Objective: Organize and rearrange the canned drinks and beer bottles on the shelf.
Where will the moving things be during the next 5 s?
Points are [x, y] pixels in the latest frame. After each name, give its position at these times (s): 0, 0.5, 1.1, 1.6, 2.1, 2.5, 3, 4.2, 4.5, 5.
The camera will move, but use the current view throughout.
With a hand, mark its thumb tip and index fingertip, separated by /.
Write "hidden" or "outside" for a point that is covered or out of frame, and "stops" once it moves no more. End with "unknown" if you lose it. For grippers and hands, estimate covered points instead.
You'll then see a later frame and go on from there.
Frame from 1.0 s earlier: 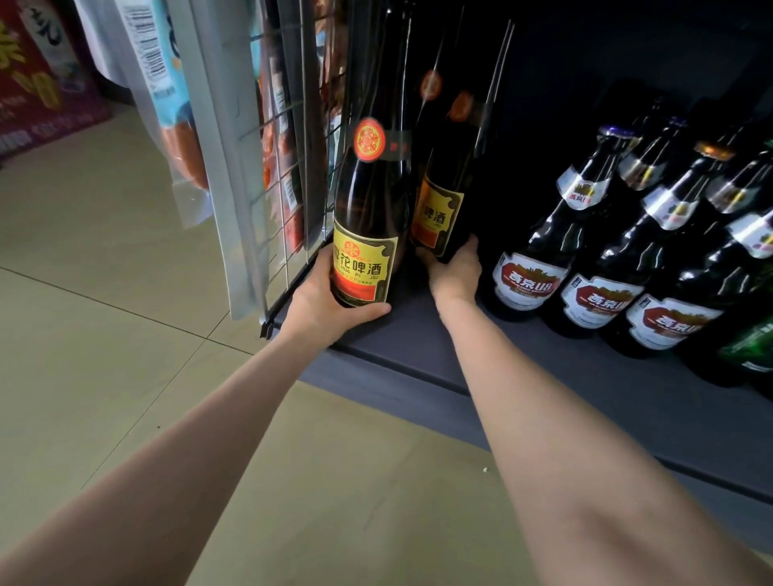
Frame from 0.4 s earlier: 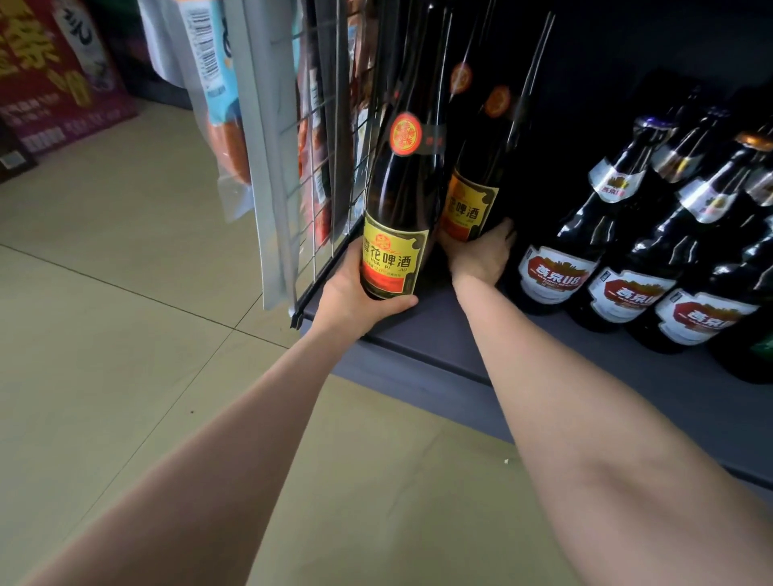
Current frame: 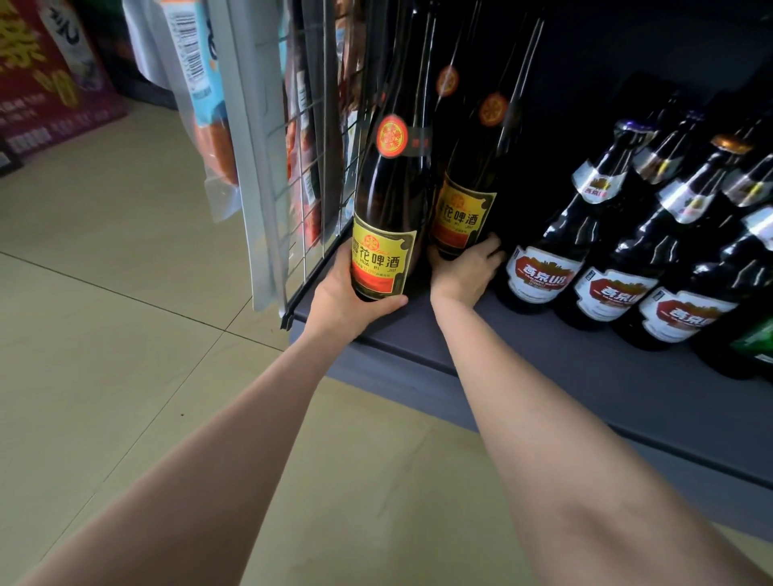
tall brown beer bottle with yellow label: [389, 196] [389, 194] [461, 205] [491, 181] [491, 179] [493, 175] stops
tall brown beer bottle with yellow label: [478, 160] [492, 151] [513, 150] hidden hidden hidden hidden hidden hidden hidden
tall brown beer bottle with yellow label: hidden hidden [398, 154] [398, 154] [398, 154] [398, 154] [398, 154] [420, 152] stops
left hand: [406, 297]/[360, 237] [403, 296]/[361, 236] [459, 305]/[417, 243] [488, 276]/[441, 224] [487, 272]/[440, 221] [489, 268]/[443, 220] [401, 261]/[362, 241] [418, 247]/[384, 198] stops
right hand: [433, 247]/[495, 234] [453, 237]/[499, 222] [475, 311]/[506, 294] [519, 293]/[567, 283] [520, 294]/[561, 287] [521, 294]/[561, 287] [432, 284]/[467, 261] [445, 263]/[486, 257] [445, 262]/[486, 258] [447, 258]/[490, 252]

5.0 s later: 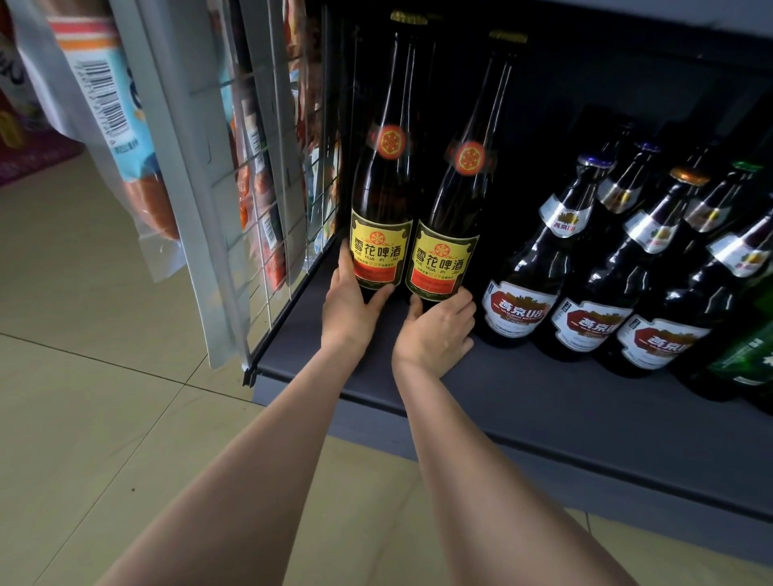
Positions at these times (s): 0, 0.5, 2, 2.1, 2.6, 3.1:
left hand: [389, 283]/[348, 238] [391, 292]/[347, 240] [365, 316]/[349, 281] [398, 324]/[379, 296] [446, 305]/[395, 286] [478, 331]/[434, 309]
right hand: [420, 294]/[464, 286] [410, 293]/[466, 281] [447, 336]/[476, 316] [485, 344]/[515, 334] [497, 328]/[537, 322] [565, 349]/[608, 350]

